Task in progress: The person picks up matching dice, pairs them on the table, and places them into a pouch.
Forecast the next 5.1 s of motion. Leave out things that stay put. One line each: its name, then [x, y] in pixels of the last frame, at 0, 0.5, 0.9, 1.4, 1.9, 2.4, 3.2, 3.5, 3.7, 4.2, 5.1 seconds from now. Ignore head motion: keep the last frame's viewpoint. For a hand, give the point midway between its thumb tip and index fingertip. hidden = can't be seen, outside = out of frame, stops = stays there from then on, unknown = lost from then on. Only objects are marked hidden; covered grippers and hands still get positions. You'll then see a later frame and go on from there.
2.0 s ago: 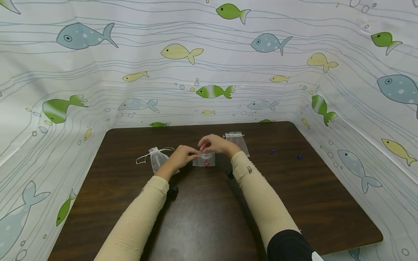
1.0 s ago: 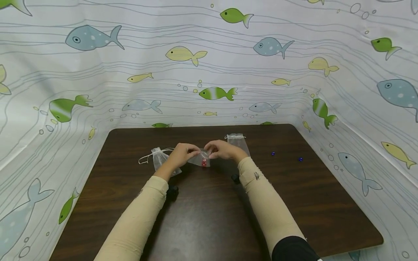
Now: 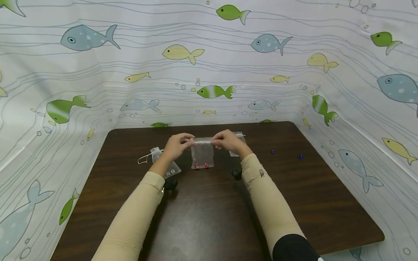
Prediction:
left hand: [191, 141] [185, 141] [179, 143] [177, 136] [184, 137] [202, 140] [221, 143] [222, 144] [222, 146] [221, 142] [223, 149]
right hand: [208, 143] [209, 139] [216, 139] [215, 137] [221, 136] [239, 137] [243, 143] [242, 143] [241, 144] [235, 143] [235, 149]

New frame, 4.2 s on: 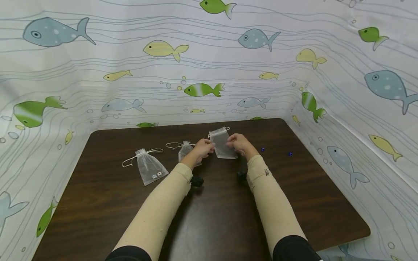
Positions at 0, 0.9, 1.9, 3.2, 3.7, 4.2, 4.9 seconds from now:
sheer white drawstring pouch: [223, 144] [223, 146] [219, 151] stops
blue die: [290, 154] [290, 154] [290, 154] hidden hidden [289, 154] [270, 149]
left hand: [210, 142] [211, 149] [212, 151] [208, 156] stops
right hand: [224, 143] [224, 149] [221, 154] [264, 139] [286, 147] [285, 153] [265, 148]

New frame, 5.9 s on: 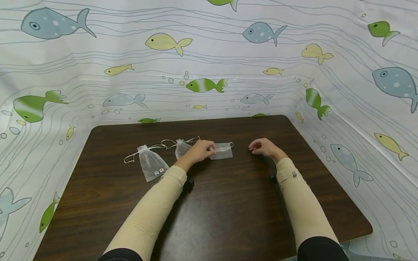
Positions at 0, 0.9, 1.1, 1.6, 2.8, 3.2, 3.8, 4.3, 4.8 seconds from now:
blue die: [253, 152] [253, 152] [253, 152] [253, 152] [253, 152] [253, 152] [248, 147] [232, 139] [221, 143]
blue die: hidden [264, 144] [261, 145] [257, 146] [256, 150] [255, 150] [250, 146] [234, 137] [223, 142]
right hand: [248, 151] [261, 146] [259, 147] [254, 148] [251, 151] [249, 152] [244, 148] [228, 138] [217, 143]

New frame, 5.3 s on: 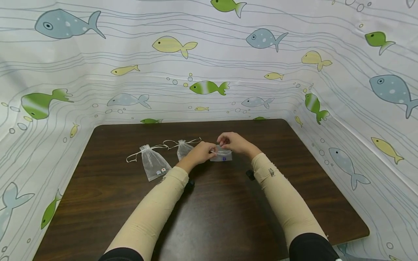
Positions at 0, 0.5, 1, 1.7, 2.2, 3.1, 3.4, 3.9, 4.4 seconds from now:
blue die: [224, 158] [223, 158] [221, 155] [218, 159] stops
left hand: [214, 155] [214, 155] [212, 152] [213, 141] [211, 136] [206, 134] [204, 135] [202, 135] [199, 134]
right hand: [216, 146] [215, 147] [219, 148] [223, 141] [222, 136] [222, 135] [223, 135] [224, 135] [227, 134]

